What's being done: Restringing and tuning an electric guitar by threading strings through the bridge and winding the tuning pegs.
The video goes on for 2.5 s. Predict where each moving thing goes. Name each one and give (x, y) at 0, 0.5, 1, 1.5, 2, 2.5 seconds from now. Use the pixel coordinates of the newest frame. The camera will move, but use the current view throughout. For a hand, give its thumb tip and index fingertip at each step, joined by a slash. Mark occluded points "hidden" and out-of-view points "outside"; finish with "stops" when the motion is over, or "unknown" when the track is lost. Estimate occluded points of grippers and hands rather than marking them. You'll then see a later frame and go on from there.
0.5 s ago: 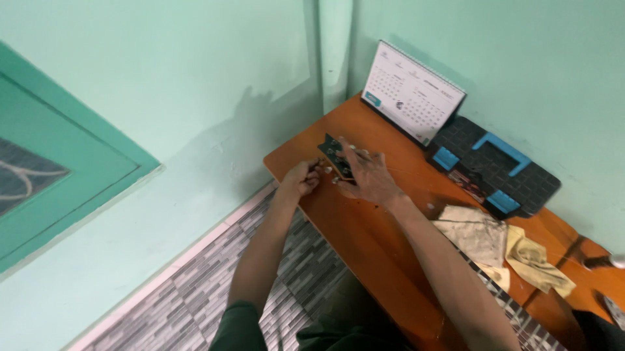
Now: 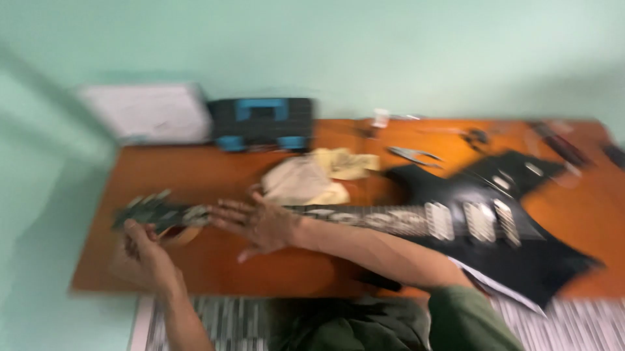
thin metal guitar string: hidden (500, 200) (460, 188) (421, 173) (230, 164) (126, 202)
left hand: (130, 224)/(151, 229) (487, 200)/(495, 197) (528, 211)/(524, 215) (375, 148)/(371, 149) (161, 148)/(162, 151) (112, 199)/(114, 200)
right hand: (238, 262)/(212, 217) (481, 238)/(486, 226) (525, 221)/(529, 216) (473, 203)/(469, 204) (300, 175)/(298, 179) (142, 200)/(139, 198)

